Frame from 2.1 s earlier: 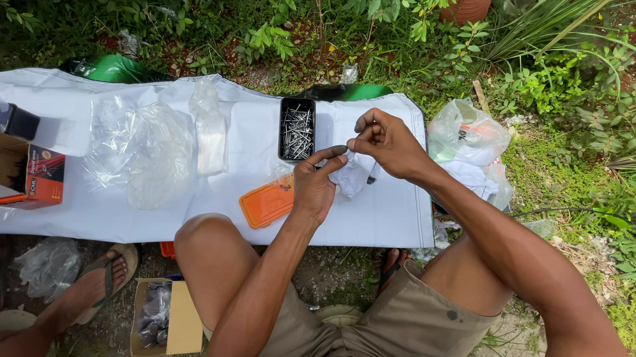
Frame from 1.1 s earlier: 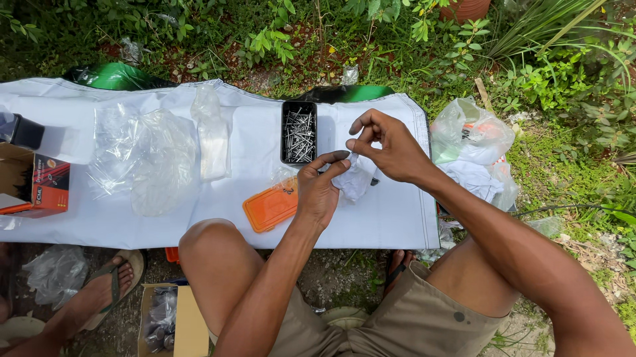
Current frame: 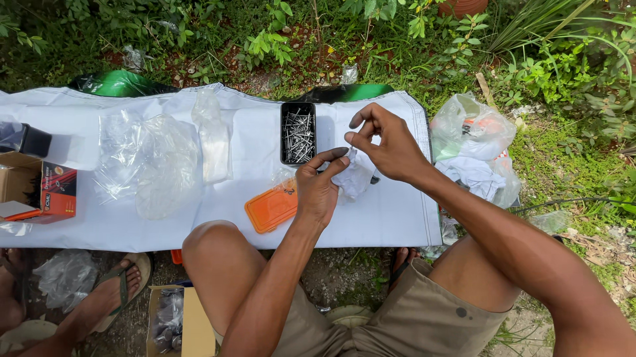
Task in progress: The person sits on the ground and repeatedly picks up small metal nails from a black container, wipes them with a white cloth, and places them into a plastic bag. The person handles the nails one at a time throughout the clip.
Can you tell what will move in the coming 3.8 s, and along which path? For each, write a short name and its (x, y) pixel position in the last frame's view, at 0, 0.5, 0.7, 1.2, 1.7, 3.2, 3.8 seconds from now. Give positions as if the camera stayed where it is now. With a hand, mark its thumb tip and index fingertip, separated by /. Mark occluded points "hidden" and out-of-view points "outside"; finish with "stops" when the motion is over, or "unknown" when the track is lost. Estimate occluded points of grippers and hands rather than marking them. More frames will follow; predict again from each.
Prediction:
right hand: (350, 138)/(353, 126) (350, 142)/(353, 129) (352, 138)/(354, 128) (351, 142)/(349, 132) (350, 143)/(350, 134) (352, 136)/(356, 120) (354, 119)/(361, 115)

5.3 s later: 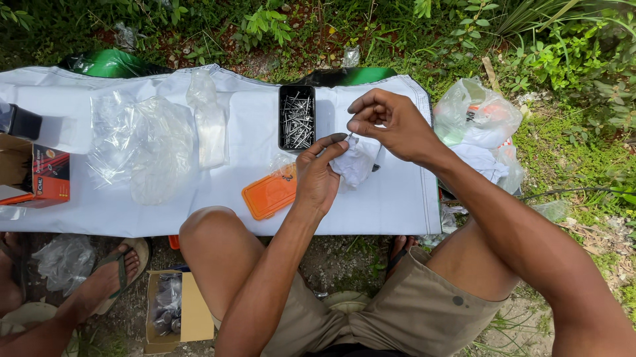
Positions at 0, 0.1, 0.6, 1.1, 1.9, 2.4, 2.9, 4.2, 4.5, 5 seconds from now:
thin metal nail: (351, 135) (353, 134) (357, 126) (355, 127) (376, 104) (346, 141) (373, 97) (418, 60) (466, 90) hidden
left hand: (349, 144)/(345, 135) (349, 145)/(346, 135) (351, 145)/(347, 136) (351, 143)/(346, 134) (334, 140)/(333, 133) (341, 139)/(338, 135) (336, 139)/(339, 137) (336, 141)/(340, 137) (328, 135)/(337, 136) (328, 137)/(335, 140)
right hand: (349, 125)/(351, 110) (349, 125)/(351, 115) (353, 109)/(358, 98) (351, 109)/(355, 99) (381, 75)/(384, 79) (333, 123)/(338, 119) (380, 67)/(379, 73) (403, 58)/(408, 58) (464, 93)/(463, 95) (463, 108)/(454, 108)

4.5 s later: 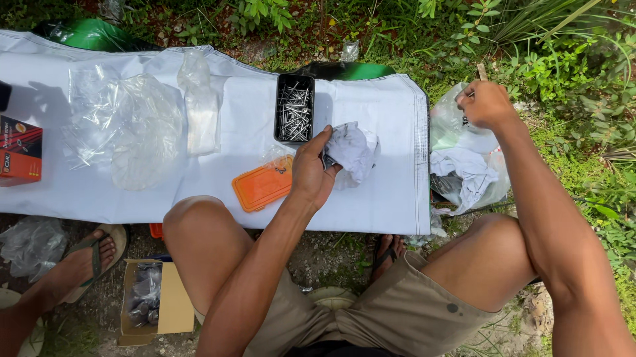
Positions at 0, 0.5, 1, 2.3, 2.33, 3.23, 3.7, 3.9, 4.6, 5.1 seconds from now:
left hand: (328, 130)/(337, 132) (328, 132)/(335, 136) (328, 131)/(335, 134) (339, 136)/(342, 141) (339, 136)/(342, 141) (331, 132)/(332, 129) (321, 130)/(322, 131) (319, 127)/(322, 126) (330, 129)/(330, 123) (337, 132)/(336, 125)
right hand: (463, 98)/(461, 100) (458, 113)/(450, 113) (461, 116)/(459, 114) (476, 127)/(478, 121) (476, 128)/(479, 121) (435, 104)/(444, 88) (348, 143)/(356, 125) (345, 146)/(353, 127) (337, 152)/(352, 125) (363, 117)/(364, 98)

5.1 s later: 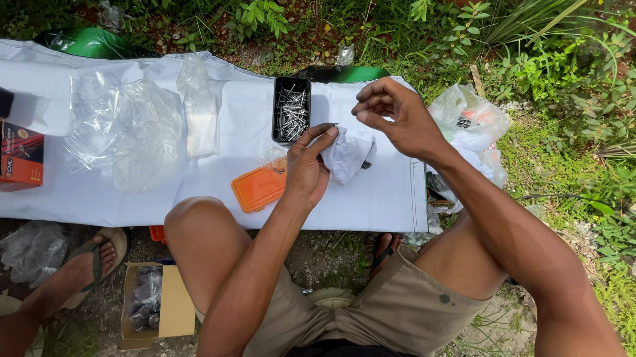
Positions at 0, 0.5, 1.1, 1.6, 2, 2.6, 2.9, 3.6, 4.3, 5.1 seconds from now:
thin metal nail: hidden (348, 128) (355, 124) (354, 130) (363, 115) (354, 129) (358, 121) (349, 131) (355, 123) (347, 134)
left hand: (333, 131)/(332, 124) (344, 136)/(344, 125) (345, 139)/(347, 126) (345, 139)/(346, 126) (347, 137)/(348, 125) (351, 140)/(349, 129) (352, 139)/(350, 128) (348, 142)/(347, 131) (354, 139)/(352, 127) (347, 141)/(344, 132)
right hand: (358, 115)/(359, 96) (353, 127)/(356, 106) (360, 120)/(365, 102) (355, 126)/(362, 111) (360, 115)/(368, 99) (354, 125)/(360, 101) (357, 116)/(364, 99) (347, 126)/(352, 115) (356, 109)/(362, 96) (345, 126)/(350, 115)

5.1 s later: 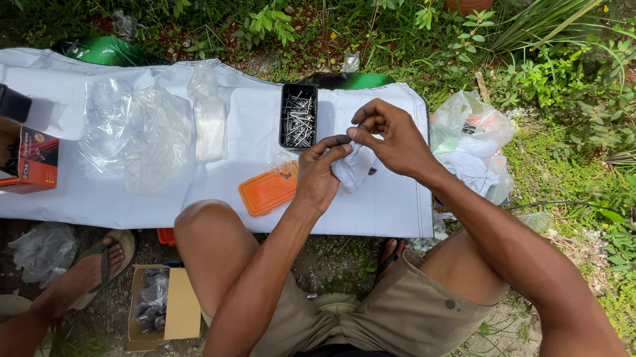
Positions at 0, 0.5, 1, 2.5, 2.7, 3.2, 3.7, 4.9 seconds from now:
thin metal nail: (353, 140) (359, 129) (357, 129) (363, 134) (359, 137) (359, 136) (357, 130) (351, 137)
right hand: (351, 132)/(356, 121) (361, 115)/(368, 105) (355, 120)/(365, 109) (371, 114)/(358, 108) (368, 118)/(356, 112) (368, 119)/(356, 112) (363, 116)/(361, 108) (352, 124)/(354, 107)

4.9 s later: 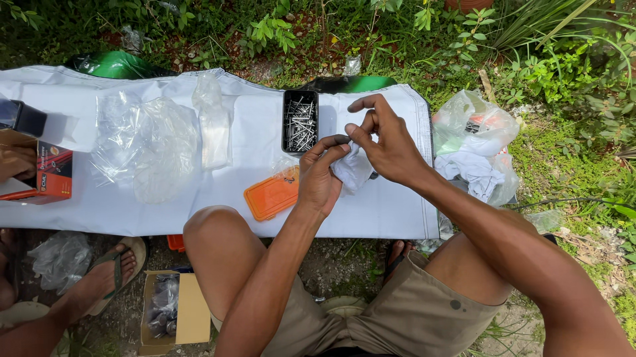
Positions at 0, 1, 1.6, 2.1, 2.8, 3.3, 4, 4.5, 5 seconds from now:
thin metal nail: (350, 140) (365, 126) (354, 134) (353, 137) (350, 137) (359, 132) (352, 133) (345, 137) (340, 135)
right hand: (351, 127)/(352, 110) (372, 103)/(379, 89) (353, 118)/(358, 103) (352, 126)/(355, 106) (351, 126)/(352, 108) (363, 114)/(366, 96) (354, 121)/(354, 106) (348, 130)/(348, 116) (346, 131)/(343, 114)

